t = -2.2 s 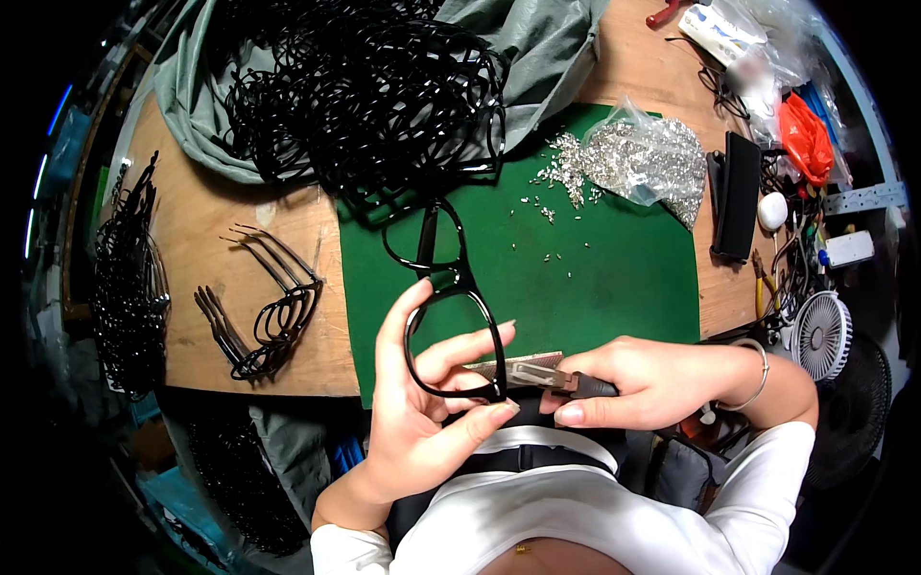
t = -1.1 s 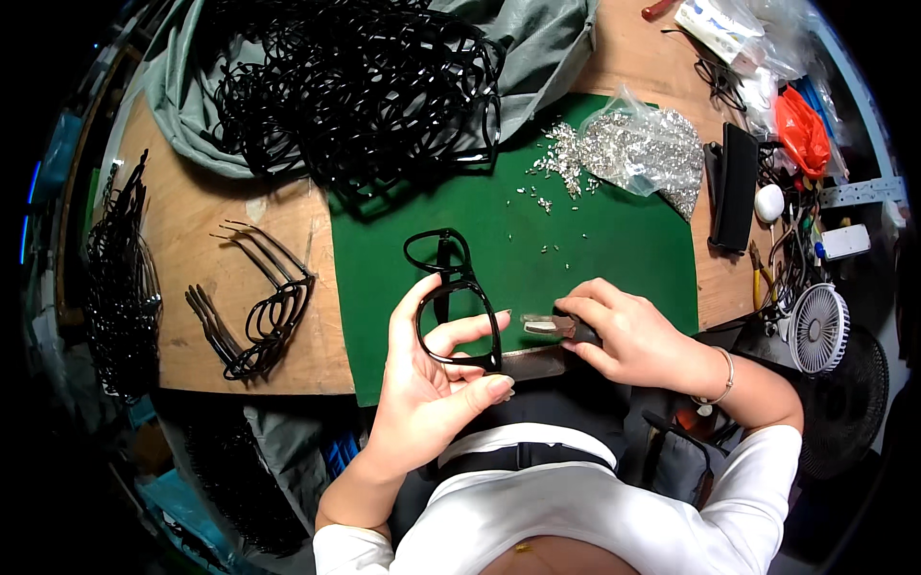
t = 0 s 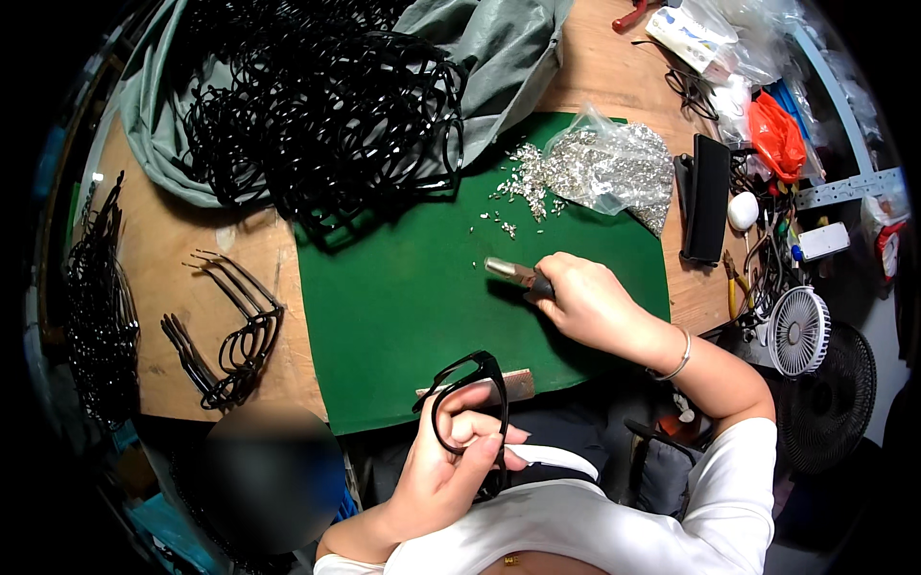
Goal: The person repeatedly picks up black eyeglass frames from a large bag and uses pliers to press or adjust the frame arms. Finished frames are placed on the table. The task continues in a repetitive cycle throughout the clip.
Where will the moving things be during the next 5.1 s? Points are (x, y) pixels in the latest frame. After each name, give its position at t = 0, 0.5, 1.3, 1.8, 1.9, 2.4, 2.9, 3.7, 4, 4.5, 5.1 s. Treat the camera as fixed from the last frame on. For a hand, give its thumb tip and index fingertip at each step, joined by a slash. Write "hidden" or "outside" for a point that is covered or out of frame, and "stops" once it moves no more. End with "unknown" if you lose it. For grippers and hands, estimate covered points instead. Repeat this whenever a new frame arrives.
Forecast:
pliers with dark handles: (528, 277) (551, 340) (569, 407) (553, 407) (554, 408) (502, 353) (547, 290) (522, 325) (559, 327) (519, 337) (504, 290)
black eyeglass frame: (486, 438) (497, 424) (491, 469) (497, 478) (497, 479) (514, 479) (315, 392) (240, 368) stops
black eyeglass frame: hidden hidden hidden hidden hidden hidden hidden hidden (464, 135) (391, 377) (398, 323)
left hand: (493, 441)/(490, 396) (520, 429)/(488, 374) (507, 478)/(513, 414) (510, 477)/(515, 416) (511, 476)/(516, 416) (525, 484)/(535, 407) (345, 380)/(319, 325) (439, 182)/(419, 155) (459, 129)/(439, 146) (301, 410)/(325, 408) (476, 430)/(355, 327)
right hand: (543, 298)/(551, 284) (505, 375)/(511, 369) (561, 443)/(575, 434) (551, 434)/(582, 414) (551, 437)/(580, 418) (500, 394)/(514, 375) (525, 331)/(532, 312) (520, 353)/(522, 333) (555, 349)/(552, 325) (544, 342)/(530, 303) (524, 306)/(522, 290)

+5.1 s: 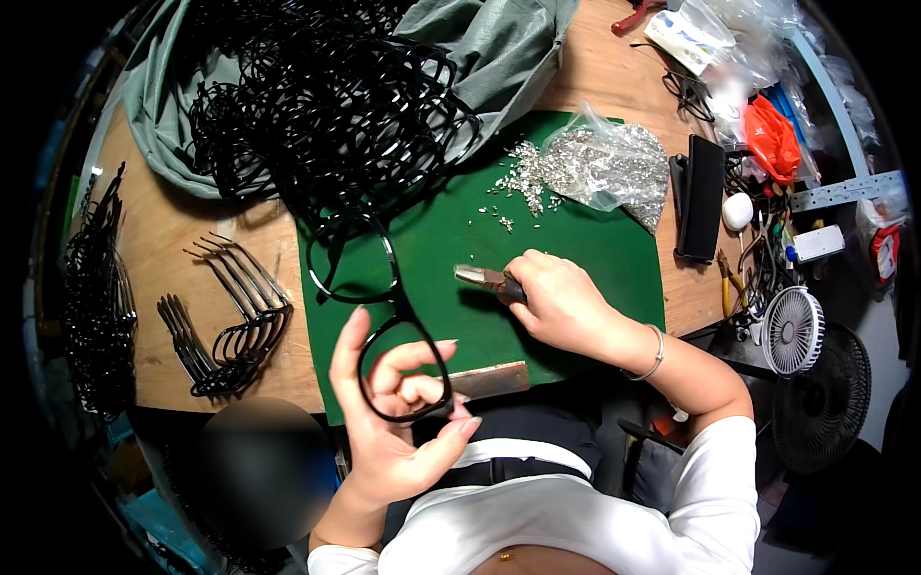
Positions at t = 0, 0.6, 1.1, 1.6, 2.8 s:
pliers with dark handles: (499, 283) (549, 328) (532, 325) (522, 347) (519, 396)
black eyeglass frame: (396, 309) (401, 291) (440, 284) (443, 292) (429, 289)
left hand: (472, 418)/(353, 312) (500, 378)/(396, 318) (512, 404)/(408, 293) (511, 415)/(414, 303) (481, 416)/(400, 296)
right hand: (519, 298)/(518, 283) (495, 367)/(506, 352) (506, 377)/(503, 386) (498, 393)/(468, 372) (517, 437)/(512, 418)

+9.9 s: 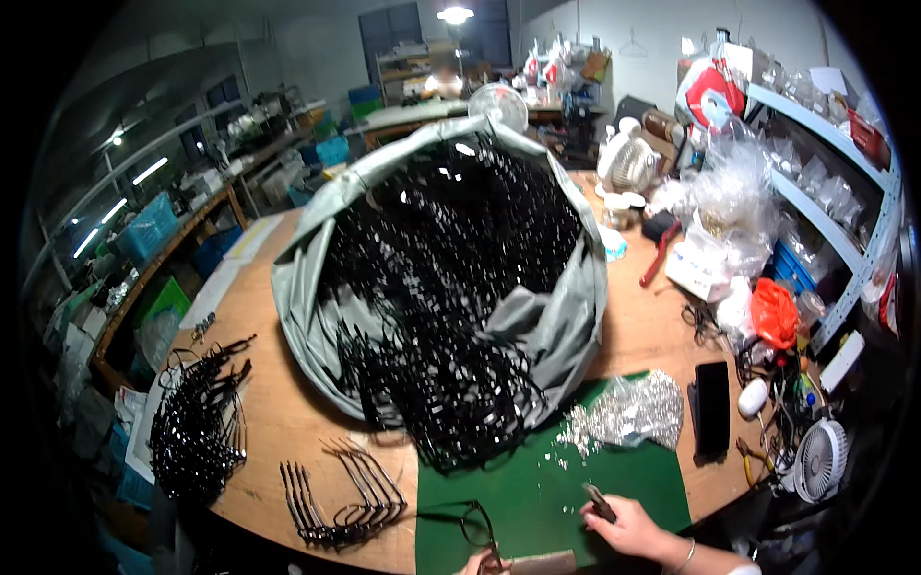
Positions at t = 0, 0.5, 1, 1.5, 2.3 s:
black eyeglass frame: (489, 546) (490, 551) (504, 568) outside (527, 574)
left hand: (501, 571)/(489, 548) outside/(473, 536) (507, 567)/outside outside/(525, 558) outside/(527, 547)

